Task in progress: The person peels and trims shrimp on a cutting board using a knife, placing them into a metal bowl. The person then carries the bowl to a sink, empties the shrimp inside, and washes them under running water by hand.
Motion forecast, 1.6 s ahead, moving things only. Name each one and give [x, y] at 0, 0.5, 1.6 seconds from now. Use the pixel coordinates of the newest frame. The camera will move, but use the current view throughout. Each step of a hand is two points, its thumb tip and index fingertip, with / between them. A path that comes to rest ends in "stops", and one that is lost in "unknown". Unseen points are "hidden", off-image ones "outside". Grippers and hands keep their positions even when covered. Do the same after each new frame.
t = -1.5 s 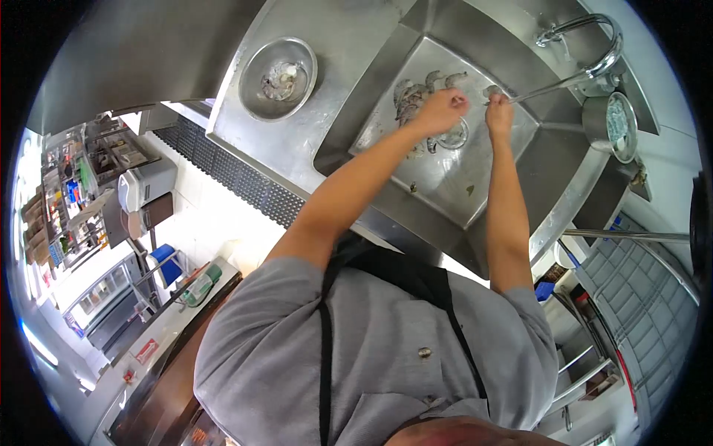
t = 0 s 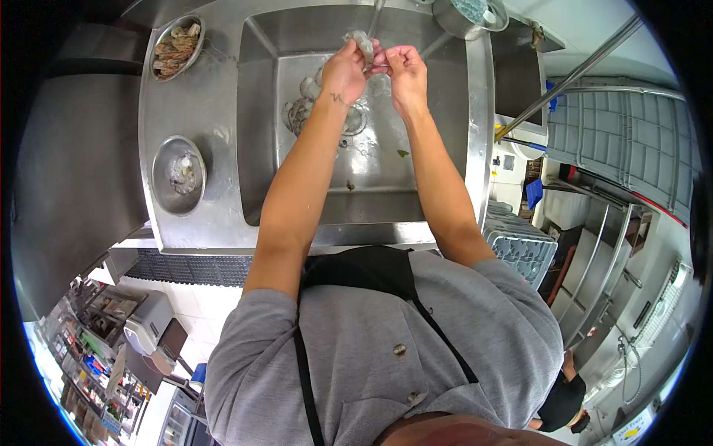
raw peeled shrimp: [363, 43] [368, 44] [187, 162]
left hand: [350, 39]/[366, 39] [358, 43]/[374, 42] [174, 170]/[165, 173]
right hand: [389, 48]/[387, 50] [396, 94]/[396, 88] [332, 135]/[340, 134]

